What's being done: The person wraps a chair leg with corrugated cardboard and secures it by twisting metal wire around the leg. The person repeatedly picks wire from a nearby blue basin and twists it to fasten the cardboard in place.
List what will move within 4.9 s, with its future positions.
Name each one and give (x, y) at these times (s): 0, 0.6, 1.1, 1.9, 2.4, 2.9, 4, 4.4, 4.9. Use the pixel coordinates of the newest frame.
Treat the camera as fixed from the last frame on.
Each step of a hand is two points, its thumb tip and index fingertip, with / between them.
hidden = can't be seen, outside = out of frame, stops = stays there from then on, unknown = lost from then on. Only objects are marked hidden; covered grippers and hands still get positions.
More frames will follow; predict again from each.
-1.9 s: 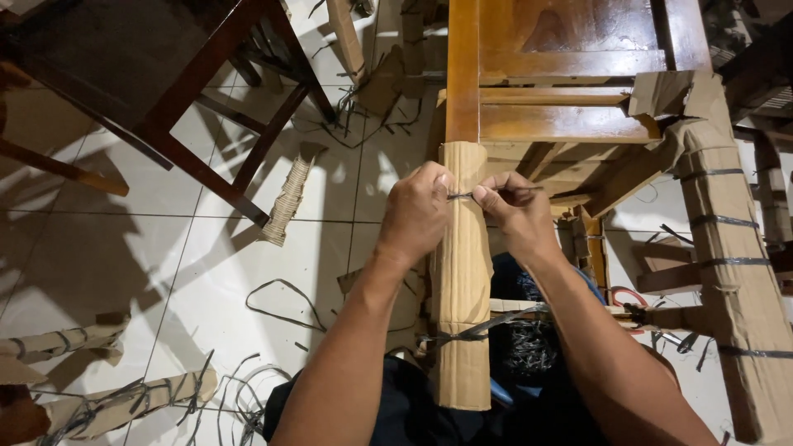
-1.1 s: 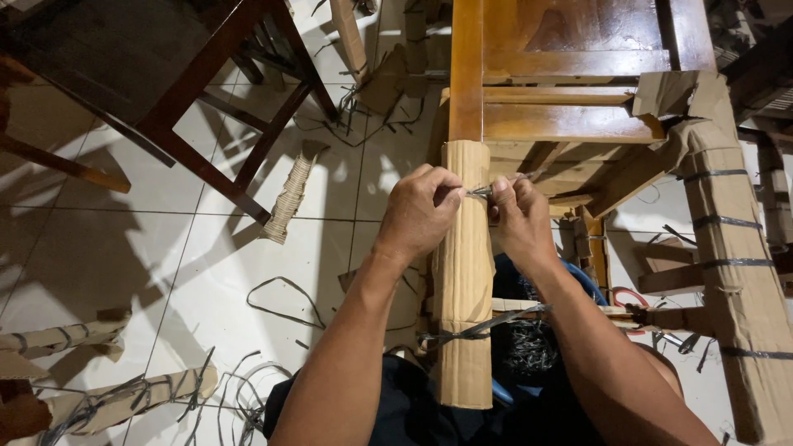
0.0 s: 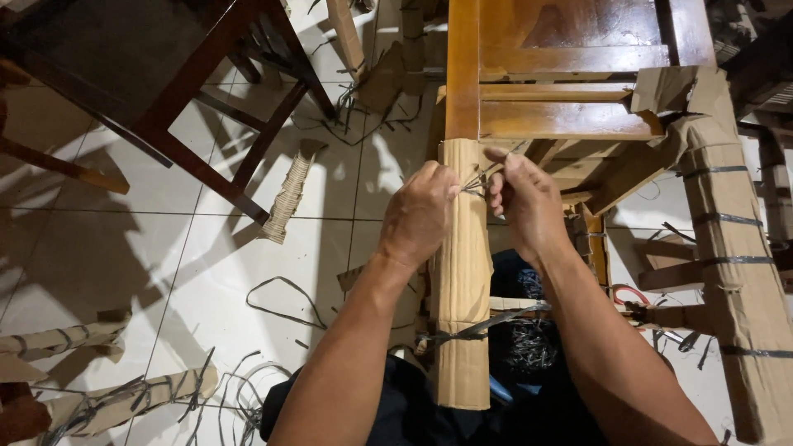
dark gray wire tie: hidden hidden hidden hidden hidden (524, 318) (548, 254) (486, 235) (457, 215)
left hand: (454, 186)/(453, 192) (448, 191)/(445, 197) (439, 209)/(434, 204) (472, 231)/(468, 234) (472, 234)/(478, 228) (473, 233)/(466, 228) (462, 239)/(453, 191) (450, 225)/(455, 221) (422, 229)/(424, 230)
right hand: (509, 159)/(487, 160) (507, 156)/(502, 174) (511, 213)/(503, 208) (492, 273)/(478, 293) (527, 364)/(514, 370) (513, 332)/(507, 318) (562, 261)/(554, 273) (525, 251)/(523, 266) (477, 268)/(459, 245)

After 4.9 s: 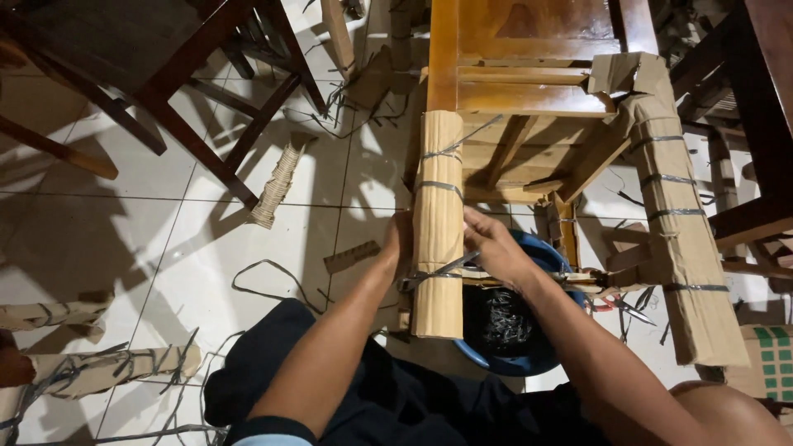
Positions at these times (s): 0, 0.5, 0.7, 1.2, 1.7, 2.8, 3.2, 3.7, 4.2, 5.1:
dark gray wire tie: (440, 186) (441, 189) (442, 190) (478, 205) (477, 191) (469, 187) (461, 205) (466, 191) (473, 198) (460, 204)
left hand: (407, 205)/(409, 209) (417, 215)/(419, 205) (416, 204)/(421, 191) (476, 204)/(473, 200) (467, 182)/(467, 187) (467, 190)/(449, 215) (449, 200)/(442, 179) (463, 198)/(458, 206) (459, 187)/(448, 201) (441, 167)/(446, 193)
right hand: (456, 220)/(440, 203) (444, 219)/(430, 220) (457, 233)/(442, 232) (485, 206)/(500, 224) (496, 191)/(496, 212) (472, 209)/(477, 182) (477, 217)/(474, 215) (473, 196)/(476, 204) (487, 203)/(490, 220) (500, 212)/(492, 226)

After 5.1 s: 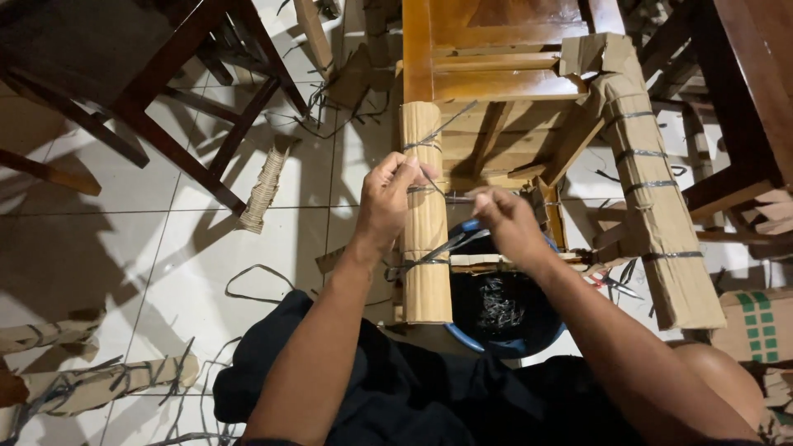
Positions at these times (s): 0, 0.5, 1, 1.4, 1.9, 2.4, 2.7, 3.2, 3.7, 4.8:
dark gray wire tie: (439, 192) (437, 191) (445, 189) (451, 175) (440, 186) (436, 181) (436, 182) (438, 188) (438, 187) (430, 189)
left hand: (415, 155)/(422, 181) (422, 156)/(428, 180) (443, 177)/(443, 176) (453, 180)/(452, 185) (445, 171)/(442, 177) (436, 167)/(437, 177) (434, 166)/(436, 166) (427, 184)/(422, 139) (432, 194)/(433, 188) (409, 201)/(395, 190)
right hand: (479, 197)/(473, 212) (482, 166)/(477, 192) (490, 155)/(486, 179) (471, 158)/(450, 159) (447, 193)/(447, 189) (434, 182)/(439, 177) (437, 182)/(446, 179) (447, 185)/(445, 188) (439, 182)/(441, 194) (469, 205)/(465, 210)

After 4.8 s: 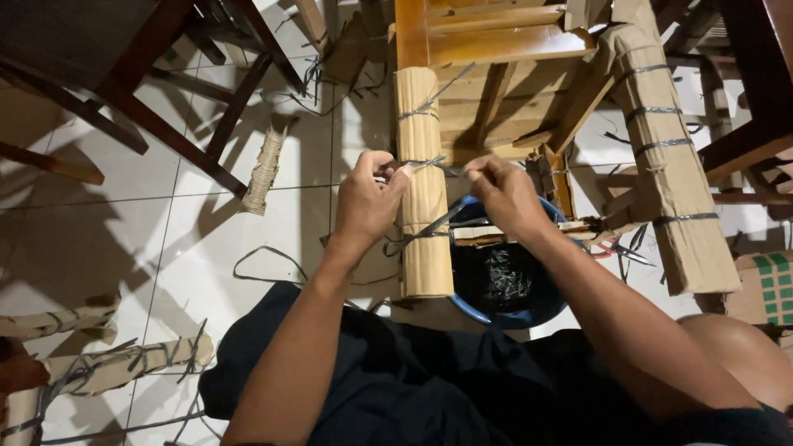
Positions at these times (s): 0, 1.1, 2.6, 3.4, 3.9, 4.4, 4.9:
dark gray wire tie: hidden hidden (491, 250) (510, 197) (413, 144) (450, 162) (437, 88)
left hand: (407, 175)/(393, 164) (436, 266)/(439, 249) (411, 238)/(418, 248) (513, 186)/(519, 189) (393, 130)/(411, 139) (460, 161)/(461, 171) (391, 71)/(397, 85)
right hand: (470, 176)/(466, 181) (513, 288)/(513, 280) (497, 236)/(493, 230) (509, 208)/(503, 202) (550, 261)/(540, 256) (476, 219)/(478, 152) (480, 92)/(481, 116)

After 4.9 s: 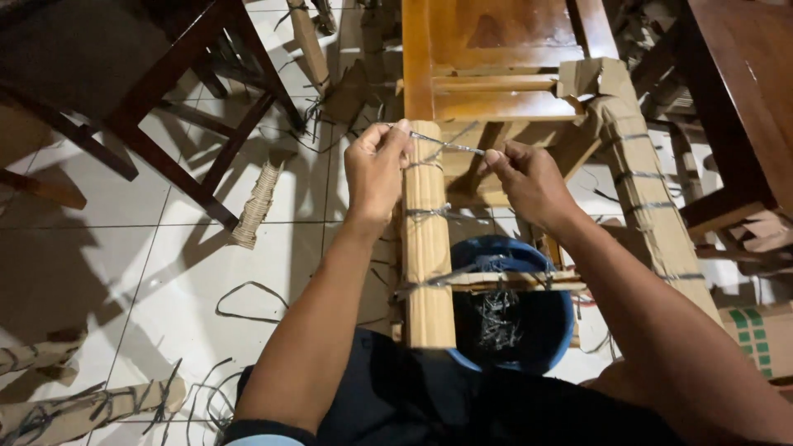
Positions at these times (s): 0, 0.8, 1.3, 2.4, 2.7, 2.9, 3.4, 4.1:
dark gray wire tie: (446, 145) (422, 145) (418, 147) (444, 132) (440, 126) (440, 121) (437, 126) (431, 123)
left hand: (404, 127)/(408, 140) (388, 164)/(387, 170) (386, 162)/(384, 172) (437, 139)/(441, 137) (433, 132)/(435, 129) (431, 131)/(433, 126) (438, 143)/(440, 135) (424, 122)/(424, 137)
right hand: (486, 151)/(486, 172) (436, 167)/(425, 157) (430, 169)/(423, 168) (452, 133)/(451, 139) (447, 121)/(455, 135) (450, 118)/(460, 132) (430, 117)/(443, 124) (442, 130)/(444, 128)

